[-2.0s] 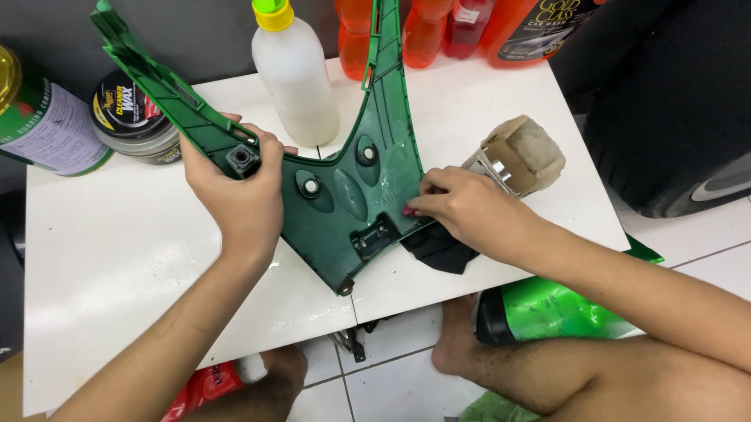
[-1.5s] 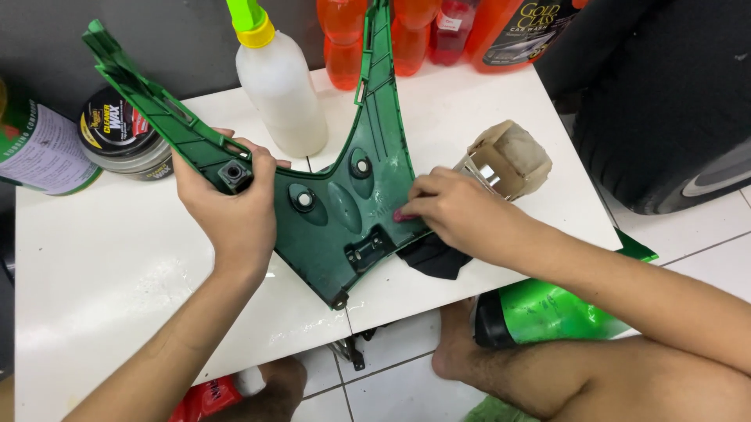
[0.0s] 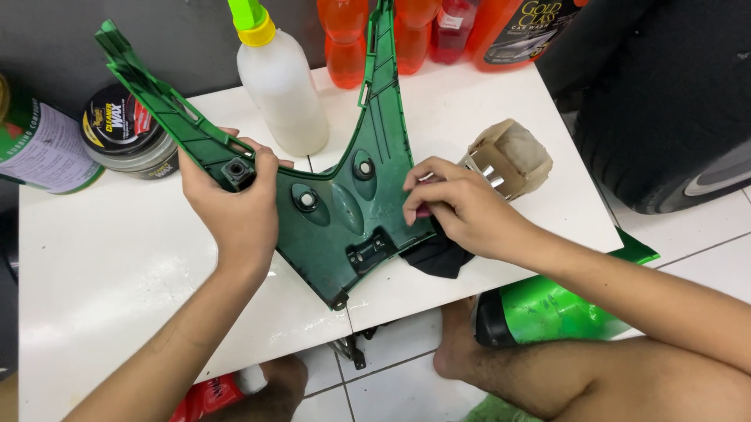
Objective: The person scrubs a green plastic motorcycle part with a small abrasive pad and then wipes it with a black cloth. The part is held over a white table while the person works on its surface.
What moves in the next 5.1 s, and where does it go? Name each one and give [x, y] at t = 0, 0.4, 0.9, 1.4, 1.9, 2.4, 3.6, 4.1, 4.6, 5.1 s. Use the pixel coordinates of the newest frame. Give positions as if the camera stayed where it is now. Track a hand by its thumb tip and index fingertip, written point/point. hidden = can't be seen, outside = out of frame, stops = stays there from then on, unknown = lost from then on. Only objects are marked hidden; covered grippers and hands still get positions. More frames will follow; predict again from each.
small maroon abrasive pad: [421, 210] [418, 202] [412, 214] [440, 197] [493, 173] [478, 174] [484, 163] [486, 165] [405, 205] [382, 230]
left hand: [251, 149]/[224, 132] [257, 152]/[230, 132] [255, 152]/[229, 134] [259, 156]/[233, 136] [265, 151]/[239, 134] [265, 148]/[237, 144] [269, 145]/[241, 141] [270, 150]/[244, 131] [270, 151]/[243, 130] [264, 157]/[238, 137]
right hand: [429, 201]/[409, 223] [407, 212]/[405, 209] [408, 220]/[392, 201] [423, 205]/[417, 196] [490, 180]/[480, 164] [507, 178]/[472, 178] [492, 177]/[465, 162] [482, 171]/[473, 165] [401, 207]/[391, 192] [384, 229]/[368, 218]

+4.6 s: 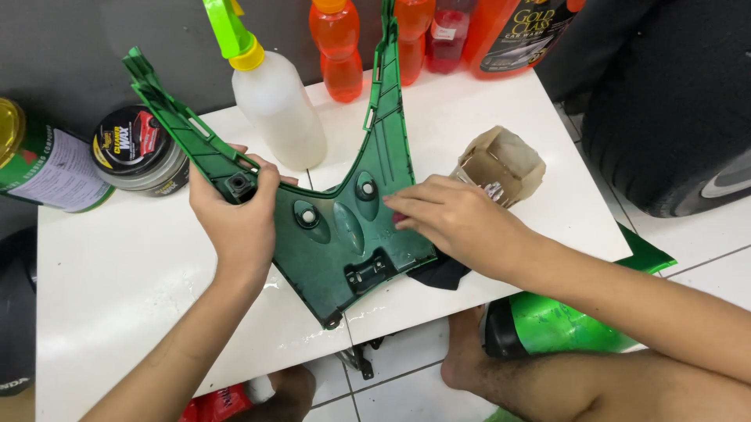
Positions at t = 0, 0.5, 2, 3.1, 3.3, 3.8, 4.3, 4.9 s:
green plastic motorcycle panel: [346, 218] [340, 221] [339, 213] [331, 208] [329, 209] [330, 213] [340, 219] [344, 224]
small maroon abrasive pad: [400, 217] [380, 242] [392, 207] [395, 239] [394, 250] [383, 238] [349, 244] [347, 249]
left hand: [267, 168]/[240, 149] [261, 174]/[235, 156] [252, 168]/[226, 153] [235, 166]/[207, 151] [238, 165]/[210, 149] [238, 167]/[213, 151] [254, 173]/[232, 162] [266, 180]/[247, 170]
right hand: [397, 219]/[387, 205] [383, 241]/[365, 230] [388, 212]/[381, 199] [395, 241]/[388, 239] [391, 254]/[388, 251] [381, 240]/[372, 236] [349, 244]/[343, 245] [343, 250]/[336, 245]

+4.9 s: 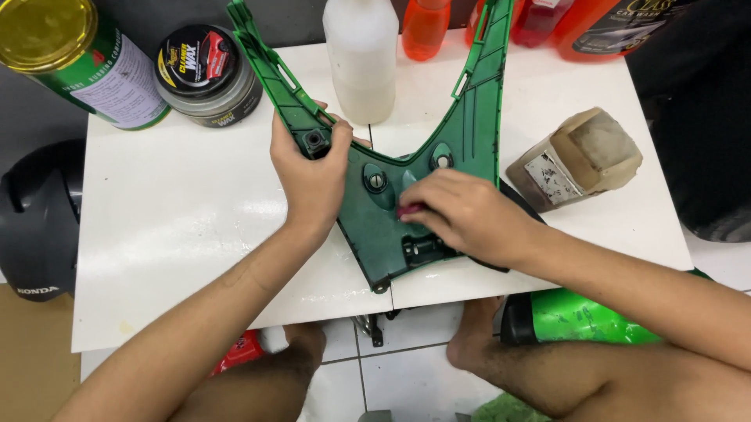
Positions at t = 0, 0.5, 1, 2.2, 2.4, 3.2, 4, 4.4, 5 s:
small maroon abrasive pad: [410, 211] [396, 251] [400, 235] [379, 230] [379, 206] [362, 236] [391, 251] [392, 230] [409, 178]
left hand: [337, 125]/[321, 110] [341, 116]/[325, 105] [335, 102]/[314, 95] [305, 95]/[325, 92] [312, 96]/[331, 92] [312, 91]/[322, 96] [306, 91]/[311, 100] [316, 96]/[323, 104] [322, 94]/[328, 102]
right hand: [405, 212]/[399, 205] [393, 255]/[389, 255] [401, 240]/[398, 237] [379, 235]/[377, 234] [379, 211]/[378, 208] [361, 239]/[361, 234] [390, 256]/[391, 251] [394, 235]/[393, 234] [413, 183]/[413, 178]

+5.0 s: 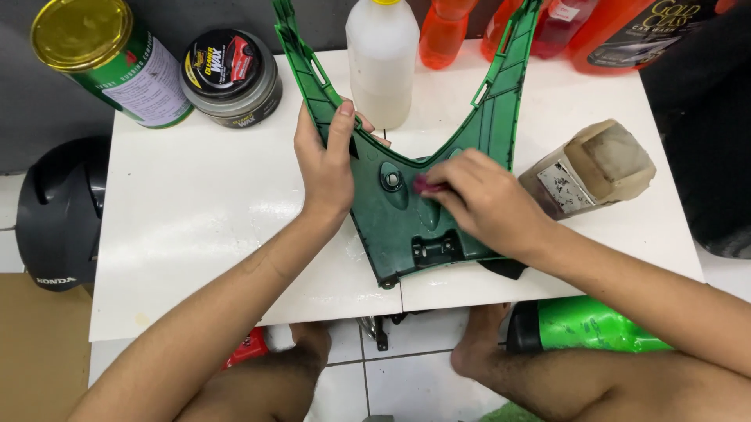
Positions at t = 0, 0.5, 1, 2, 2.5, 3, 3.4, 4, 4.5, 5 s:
green plastic motorcycle panel: [426, 188] [424, 196] [419, 193] [418, 192] [414, 189] [414, 191] [418, 188] [405, 199] [399, 207] [393, 226]
small maroon abrasive pad: [426, 185] [419, 200] [445, 210] [455, 209] [472, 203] [533, 180] [609, 161] [583, 178] stops
black cloth: [506, 266] [506, 266] [506, 266] [506, 266] [506, 266] [506, 266] [506, 266] [502, 216] [520, 209] [479, 213]
left hand: [346, 101]/[350, 109] [350, 106]/[354, 117] [343, 104]/[347, 112] [343, 99]/[344, 106] [338, 95]/[339, 104] [334, 98]/[329, 108] [366, 112]/[335, 104] [352, 126]/[329, 109] [345, 134]/[328, 118] [364, 158]/[343, 129]
right hand: [429, 190]/[429, 185] [416, 206]/[419, 199] [448, 219]/[446, 208] [463, 215]/[462, 210] [484, 212]/[479, 202] [524, 195]/[538, 181] [601, 170]/[613, 150] [513, 245]/[491, 218] [517, 222]/[535, 199] [472, 217]/[463, 171]

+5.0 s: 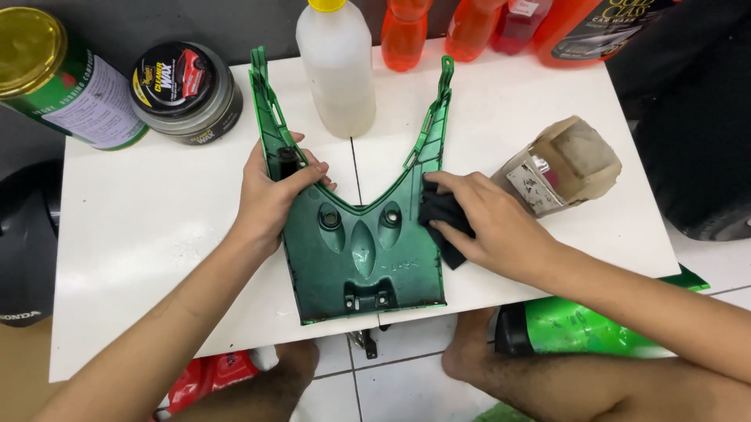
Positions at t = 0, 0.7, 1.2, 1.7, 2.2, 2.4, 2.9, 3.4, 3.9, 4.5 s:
green plastic motorcycle panel: [363, 236] [354, 254] [352, 252] [348, 253] [347, 236] [348, 237] [347, 239] [341, 219] [348, 207] [351, 198]
black cloth: [445, 219] [449, 227] [437, 230] [430, 245] [430, 232] [430, 234] [426, 255] [429, 229] [428, 204] [414, 220]
left hand: [326, 169]/[304, 139] [327, 188]/[309, 151] [325, 184]/[295, 142] [317, 182]/[285, 146] [319, 164]/[282, 142] [340, 208]/[304, 191] [312, 203]/[305, 195] [290, 191]/[290, 192] [298, 182]/[289, 184] [304, 166]/[311, 175]
right hand: [442, 221]/[428, 175] [447, 215]/[439, 195] [441, 235]/[424, 213] [430, 258]/[415, 233] [425, 238]/[412, 217] [420, 235]/[414, 218] [422, 267]/[410, 252] [429, 242]/[415, 214] [429, 215]/[415, 188] [421, 224]/[406, 202]

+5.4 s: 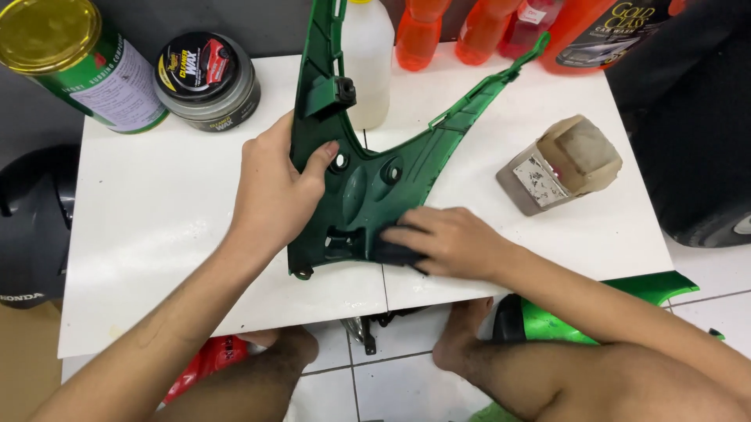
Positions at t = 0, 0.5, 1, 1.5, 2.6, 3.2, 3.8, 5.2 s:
green plastic motorcycle panel: [357, 186] [354, 182] [360, 180] [368, 181] [378, 187] [384, 180] [386, 175] [392, 180]
black cloth: [397, 249] [401, 232] [410, 220] [404, 222] [386, 245] [384, 207] [385, 242] [350, 255]
left hand: [322, 147]/[324, 134] [323, 144]/[323, 122] [322, 147]/[322, 128] [329, 146]/[328, 131] [322, 161]/[319, 149] [329, 155]/[328, 154] [329, 149]/[326, 150] [294, 148]/[323, 156]
right hand: [414, 259]/[387, 235] [403, 243]/[389, 221] [409, 230]/[397, 204] [407, 228]/[395, 204] [408, 255]/[398, 232] [407, 219]/[392, 195] [409, 254]/[386, 229] [384, 253]/[355, 244]

